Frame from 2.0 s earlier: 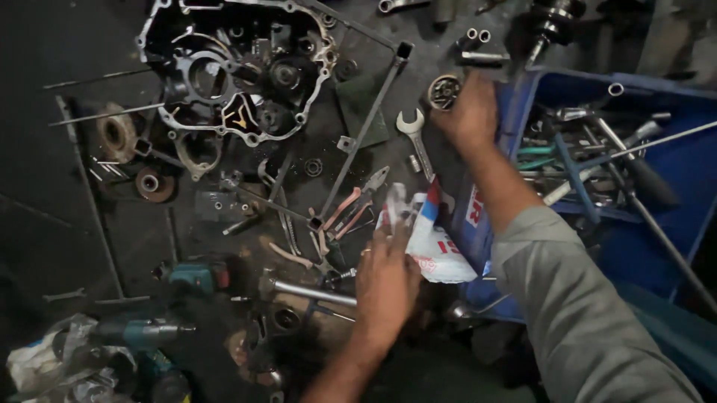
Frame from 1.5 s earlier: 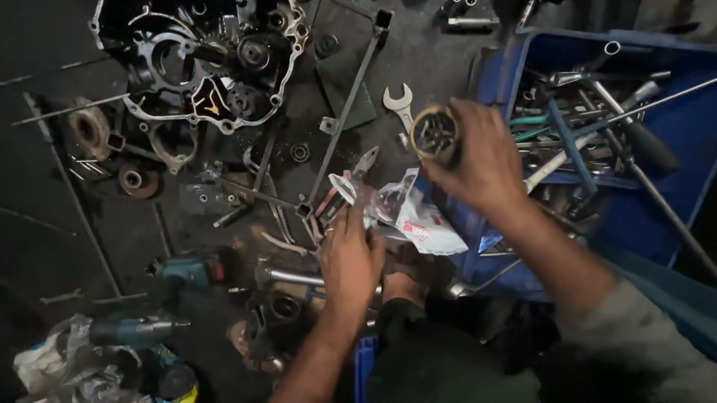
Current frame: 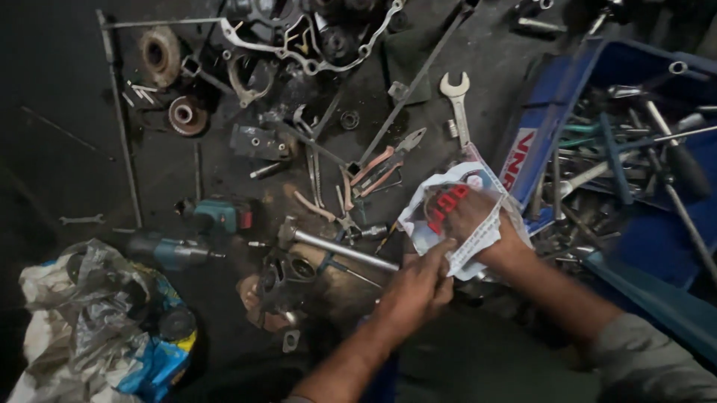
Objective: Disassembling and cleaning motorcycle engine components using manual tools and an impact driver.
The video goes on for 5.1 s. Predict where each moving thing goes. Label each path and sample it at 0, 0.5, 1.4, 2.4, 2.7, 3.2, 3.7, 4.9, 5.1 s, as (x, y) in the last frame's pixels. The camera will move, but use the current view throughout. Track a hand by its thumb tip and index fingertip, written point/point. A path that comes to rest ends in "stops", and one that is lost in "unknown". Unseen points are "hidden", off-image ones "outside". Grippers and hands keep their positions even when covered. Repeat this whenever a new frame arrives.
left hand: (446, 279)/(447, 239) (431, 291)/(418, 249) outside (385, 339)/(385, 326) (390, 333)/(389, 322) (352, 272)/(355, 267) (356, 272)/(357, 267) stops
right hand: (446, 225)/(440, 201) (444, 228)/(437, 203) outside (295, 339)/(282, 323) stops

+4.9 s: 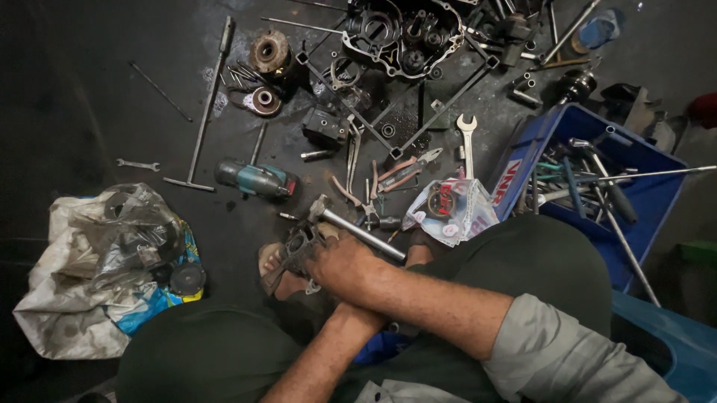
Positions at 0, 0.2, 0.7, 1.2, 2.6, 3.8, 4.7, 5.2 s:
left hand: (372, 248)/(371, 247) (373, 247)/(371, 246) (377, 246)/(376, 246) (378, 246)/(376, 246) (411, 270)/(407, 257) (419, 294)/(425, 273) (401, 313)/(404, 291) (390, 307)/(393, 287)
right hand: (331, 272)/(317, 257) (331, 274)/(317, 259) (331, 275)/(316, 262) (327, 274)/(317, 262) (326, 280)/(313, 269) (319, 291)/(282, 274) (326, 261)/(287, 240) (321, 270)/(281, 254)

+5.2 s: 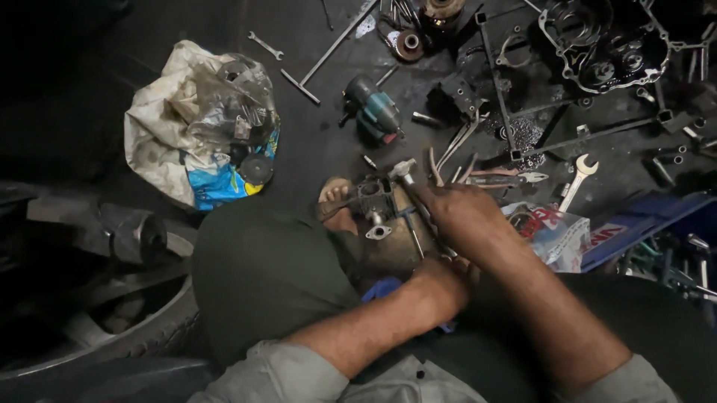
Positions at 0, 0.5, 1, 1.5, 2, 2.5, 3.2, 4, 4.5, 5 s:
teal cordless impact driver: (373, 110) (373, 110) (373, 110) (373, 110) (373, 110) (373, 110) (373, 110) (397, 88) (388, 96) (388, 96)
left hand: (463, 284)/(471, 270) (465, 293)/(469, 286) (481, 297)/(493, 278) (479, 294)/(480, 288) (488, 284)/(487, 266) (490, 295)/(490, 275) (495, 294)/(492, 274) (489, 295)/(481, 292) (481, 284)/(483, 287) (451, 269)/(456, 264)
right hand: (442, 216)/(413, 183) (434, 226)/(406, 195) (417, 245)/(404, 212) (448, 214)/(438, 192) (458, 123)/(475, 90) (464, 94)/(497, 47) (407, 68)/(411, 66) (376, 97)/(413, 74) (406, 89)/(433, 66) (482, 125)/(525, 64)

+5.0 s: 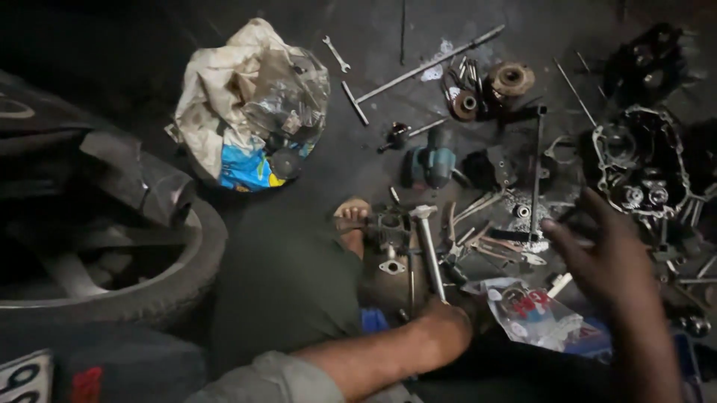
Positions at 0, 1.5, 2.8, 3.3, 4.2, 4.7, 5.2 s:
bunch of long steel bolts: (466, 74) (466, 74) (466, 74) (467, 74) (453, 77) (450, 81) (439, 68)
left hand: (453, 339)/(457, 334) (423, 121)/(426, 114) (446, 88)/(448, 79) (469, 68)/(475, 60) (451, 82)/(449, 66) (441, 81)/(439, 76) (451, 74)/(439, 76)
right hand: (543, 225)/(586, 186) (556, 262)/(577, 231) (554, 275)/(572, 243) (556, 276)/(570, 247) (559, 275)/(572, 243) (558, 276)/(572, 245) (554, 265)/(569, 233)

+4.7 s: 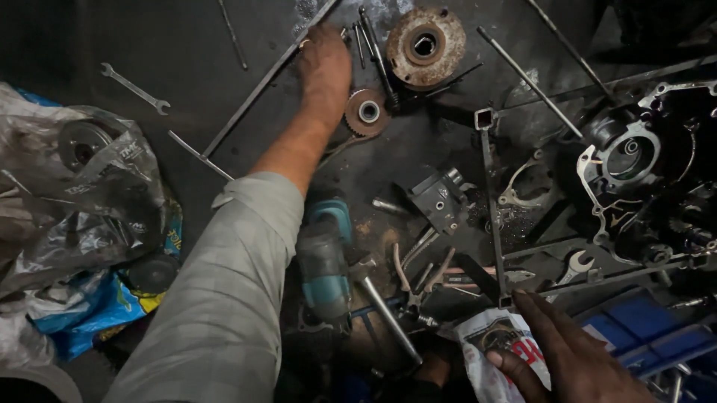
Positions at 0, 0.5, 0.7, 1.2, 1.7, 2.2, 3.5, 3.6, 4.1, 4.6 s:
bunch of long steel bolts: (345, 36) (320, 22) (350, 27) (369, 21) (368, 32) hidden (381, 397) (387, 394) (397, 368) outside
left hand: (328, 42)/(325, 33) (338, 31)/(323, 35) (361, 31)/(345, 31) (367, 29)/(359, 25) (355, 33)/(353, 31) (478, 106)/(478, 74) outside/(406, 391) outside/(409, 400) (408, 384)/(407, 369) outside
right hand: (501, 355)/(523, 292) (492, 354)/(515, 287) (490, 353)/(508, 283) (491, 347)/(513, 284) (490, 350)/(509, 282) (528, 380)/(530, 319) outside outside outside/(419, 394) outside

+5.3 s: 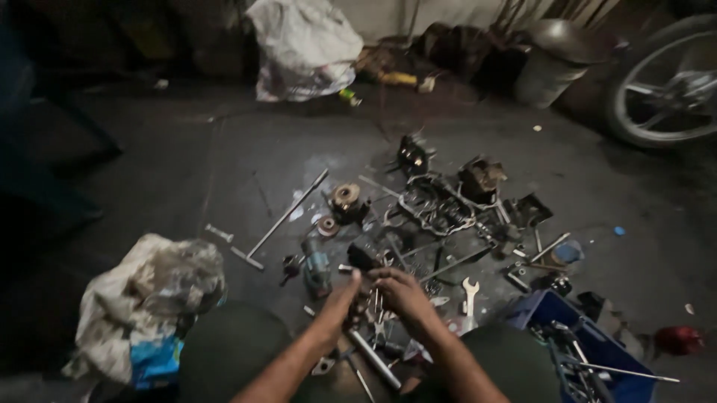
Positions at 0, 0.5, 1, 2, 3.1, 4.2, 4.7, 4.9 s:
bunch of long steel bolts: (365, 291) (361, 291) (360, 296) (356, 291) (353, 299) (351, 306) stops
left hand: (353, 276)/(367, 297) (351, 274)/(373, 285) (352, 278)/(375, 287) (345, 275)/(368, 279) (342, 272)/(370, 286) (343, 290)/(352, 297) (343, 283)/(368, 299) (344, 282)/(365, 298)
right hand: (379, 283)/(371, 277) (357, 308)/(357, 293) (364, 312)/(359, 297) (356, 308)/(354, 287) (354, 302)/(358, 293) (362, 301)/(359, 287) (355, 318)/(352, 300) (357, 319)/(353, 301)

